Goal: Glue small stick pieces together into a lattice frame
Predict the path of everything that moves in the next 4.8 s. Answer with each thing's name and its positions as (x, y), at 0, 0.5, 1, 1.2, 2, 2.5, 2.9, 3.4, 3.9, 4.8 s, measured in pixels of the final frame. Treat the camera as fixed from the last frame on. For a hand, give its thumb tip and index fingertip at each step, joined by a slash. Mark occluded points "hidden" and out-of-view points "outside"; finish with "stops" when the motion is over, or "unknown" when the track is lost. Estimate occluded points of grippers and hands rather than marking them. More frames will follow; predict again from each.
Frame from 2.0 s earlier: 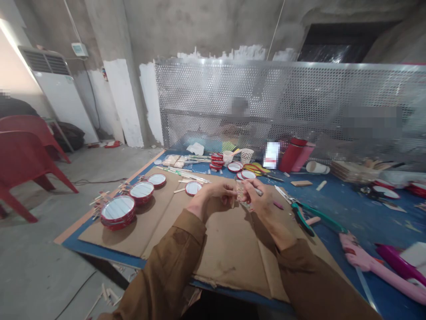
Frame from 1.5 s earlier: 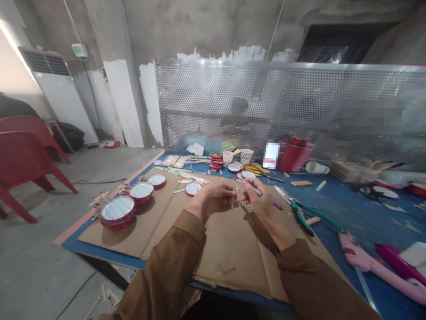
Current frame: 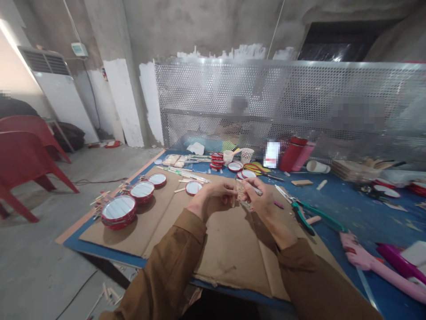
silver-white pen-shaped craft tool: (253, 188) (254, 187) (252, 187) (252, 187) (278, 188) (281, 191) hidden hidden hidden hidden
purple pen-shaped craft tool: (277, 204) (277, 204) (277, 204) (277, 204) (277, 204) (277, 204) (276, 200) (275, 196) (266, 194) (250, 191)
right hand: (243, 181)/(243, 185) (243, 180)/(244, 183) (243, 181)/(242, 183) (242, 181)/(241, 184) (261, 196)/(263, 198) (276, 199)/(276, 204) (270, 193)/(271, 193) (267, 188)/(264, 190) unknown

